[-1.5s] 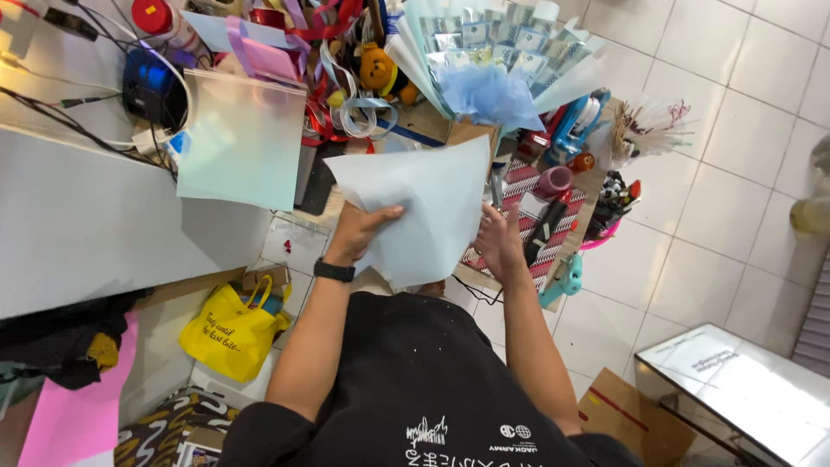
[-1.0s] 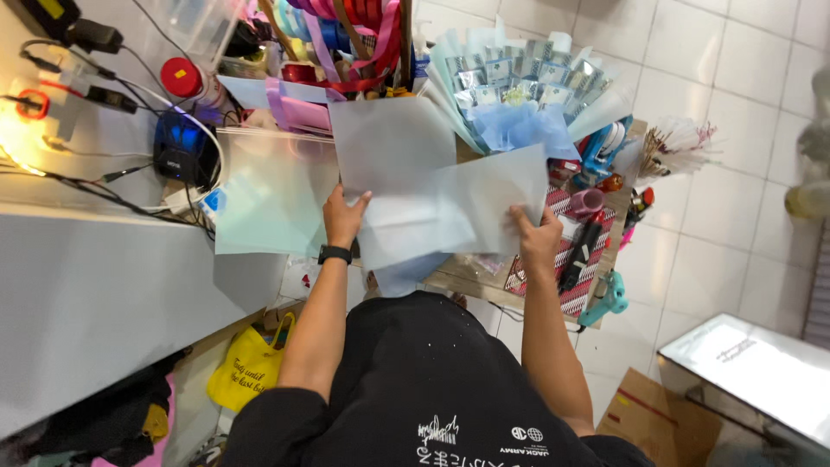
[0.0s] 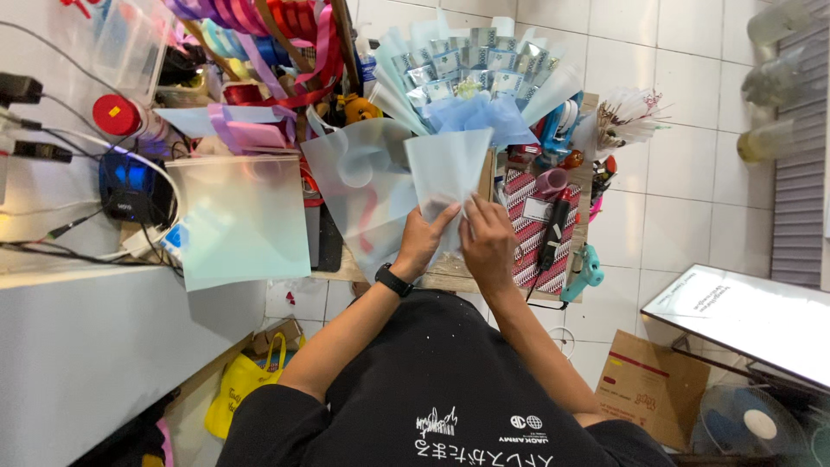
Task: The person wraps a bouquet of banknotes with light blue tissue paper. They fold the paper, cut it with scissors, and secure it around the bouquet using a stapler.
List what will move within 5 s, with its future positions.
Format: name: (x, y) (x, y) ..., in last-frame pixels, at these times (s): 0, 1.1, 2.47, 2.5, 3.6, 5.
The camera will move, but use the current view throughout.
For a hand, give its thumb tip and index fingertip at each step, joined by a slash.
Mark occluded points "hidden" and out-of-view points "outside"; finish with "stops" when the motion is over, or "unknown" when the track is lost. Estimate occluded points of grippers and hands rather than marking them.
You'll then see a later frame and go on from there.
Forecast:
light blue wrapping paper sheet: (449, 175) (466, 186) (449, 218) (450, 218) (445, 220) (438, 221)
left hand: (465, 200)/(456, 202) (453, 219)/(413, 185) (452, 227)/(439, 224) (452, 226)/(439, 225) (445, 220)/(438, 223) (454, 229)/(434, 218)
right hand: (462, 212)/(465, 201) (472, 210)/(473, 209) (463, 232)/(464, 216) (463, 232)/(463, 216) (440, 259)/(451, 241) (467, 224)/(473, 194)

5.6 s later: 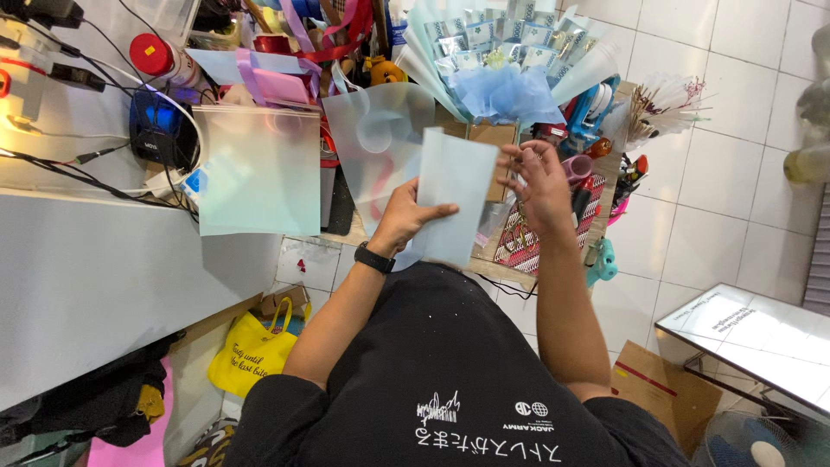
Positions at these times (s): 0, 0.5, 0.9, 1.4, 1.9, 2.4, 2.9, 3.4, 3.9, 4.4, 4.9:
light blue wrapping paper sheet: (453, 195) (443, 186) (463, 187) (461, 190) (456, 190) (467, 196) (477, 198) (499, 188) (482, 177) (460, 190) (459, 171)
left hand: (460, 209)/(446, 188) (461, 193)/(440, 181) (446, 184)/(443, 172) (459, 196)/(448, 181) (456, 196)/(447, 183) (470, 203)/(461, 193) (479, 206)/(470, 196) (505, 209)/(493, 193) (490, 205)/(481, 202) (472, 218)/(463, 214) (472, 198)/(462, 193)
right hand: (531, 150)/(526, 145) (458, 195)/(454, 184) (468, 199)/(472, 189) (463, 205)/(467, 193) (456, 209)/(462, 195) (465, 214)/(469, 206) (473, 214)/(477, 207) (489, 227)/(496, 219) (531, 204)/(529, 195) (541, 127)/(543, 124) (549, 153)/(546, 158)

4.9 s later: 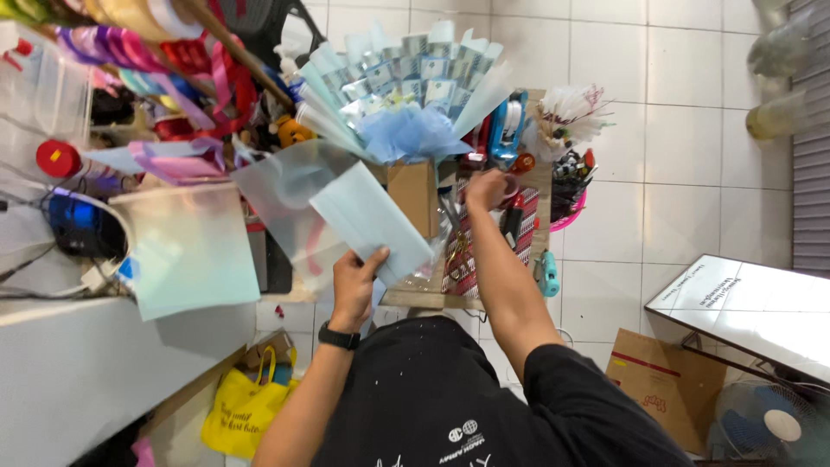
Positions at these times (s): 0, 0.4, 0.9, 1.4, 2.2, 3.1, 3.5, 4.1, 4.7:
light blue wrapping paper sheet: (371, 223) (338, 196) (342, 196) (324, 201) (323, 201) (288, 229) (321, 247) (353, 257) (352, 236)
banknote bouquet with cardboard base: (403, 106) (403, 106) (403, 106) (403, 106) (403, 106) (408, 110) (387, 186) (385, 197) (383, 195)
left hand: (388, 248)/(381, 243) (360, 225)/(354, 220) (367, 224)/(362, 222) (349, 228)/(346, 227) (348, 227)/(346, 224) (307, 250)/(301, 245) (336, 263)/(331, 253) (373, 277)/(371, 269) (377, 261)/(375, 261)
right hand: (483, 173)/(482, 177) (434, 224)/(430, 220) (388, 254)/(408, 239) (390, 244)/(412, 232) (384, 247)/(385, 242) (389, 202)/(417, 195) (384, 283)/(409, 274) (379, 285)/(390, 250) (381, 258)/(384, 255)

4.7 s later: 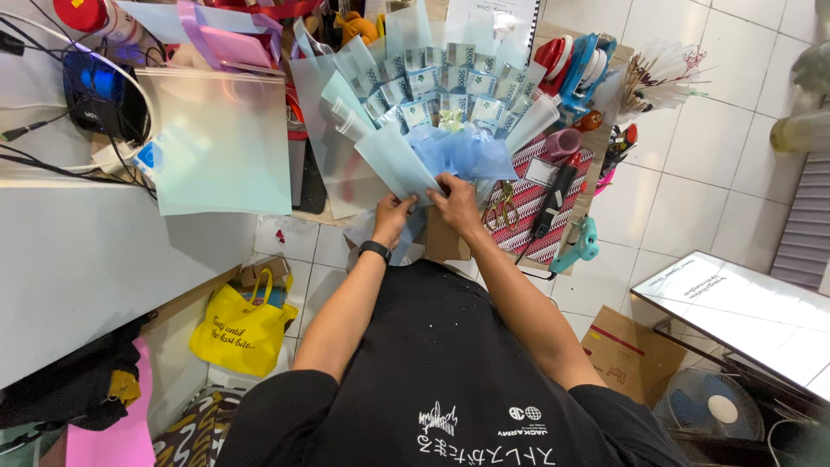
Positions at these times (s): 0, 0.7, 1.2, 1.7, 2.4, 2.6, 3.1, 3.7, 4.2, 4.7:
light blue wrapping paper sheet: (397, 163) (413, 165) (412, 159) (412, 162) (406, 163) (402, 163) (400, 173) (419, 152) (419, 162) (413, 158)
banknote bouquet with cardboard base: (447, 123) (456, 119) (459, 120) (465, 121) (463, 128) (459, 119) (454, 115) (455, 114) (464, 107) (461, 119)
left hand: (418, 194)/(414, 195) (427, 172)/(414, 170) (427, 178)/(422, 180) (450, 179)/(431, 180) (444, 181)/(429, 180) (443, 180)/(431, 177) (436, 187)/(437, 186) (446, 182)/(433, 177) stops
right hand: (425, 192)/(430, 189) (453, 177)/(454, 174) (458, 177)/(459, 177) (458, 180)/(460, 177) (435, 183)/(428, 147) (428, 189)/(426, 171) (424, 185)/(420, 175) (418, 135)/(427, 138) (413, 150)/(405, 130) (524, 153)/(524, 166)

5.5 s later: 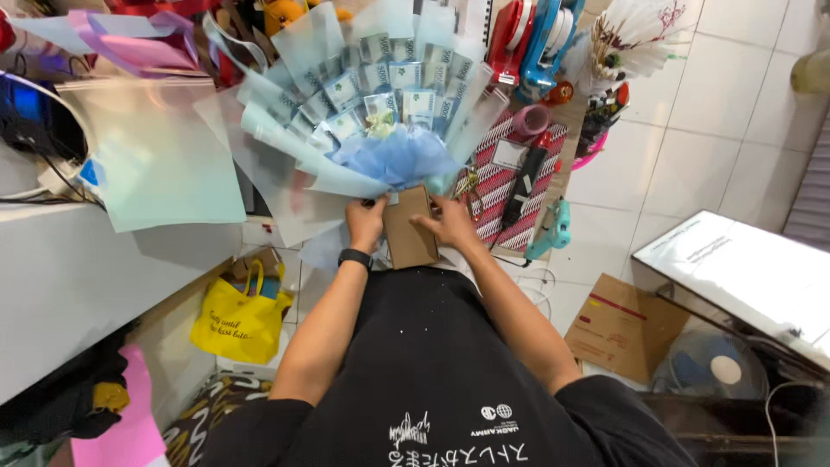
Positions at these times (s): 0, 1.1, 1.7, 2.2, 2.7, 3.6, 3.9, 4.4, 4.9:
light blue wrapping paper sheet: (345, 179) (344, 173) (343, 175) (349, 176) (346, 176) (348, 168) stops
right hand: (410, 219)/(424, 197) (510, 93)/(512, 94) (393, 200)/(392, 186) (397, 194)/(402, 193) (393, 199)/(394, 197) (393, 188)/(392, 187) (397, 186)/(400, 187) (399, 187)/(409, 193) (383, 195)/(388, 183)

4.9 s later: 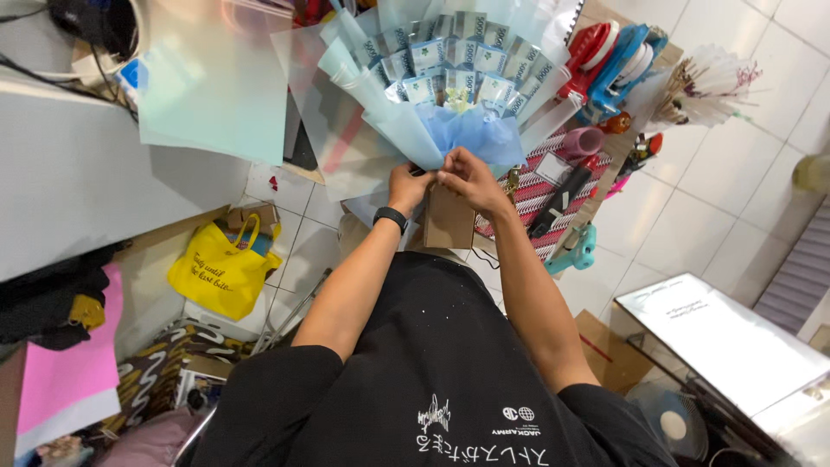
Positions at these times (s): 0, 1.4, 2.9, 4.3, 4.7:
right hand: (437, 175)/(445, 164) (488, 176)/(479, 171) (448, 167)/(461, 152) (601, 94)/(601, 100) (589, 125)/(582, 133)

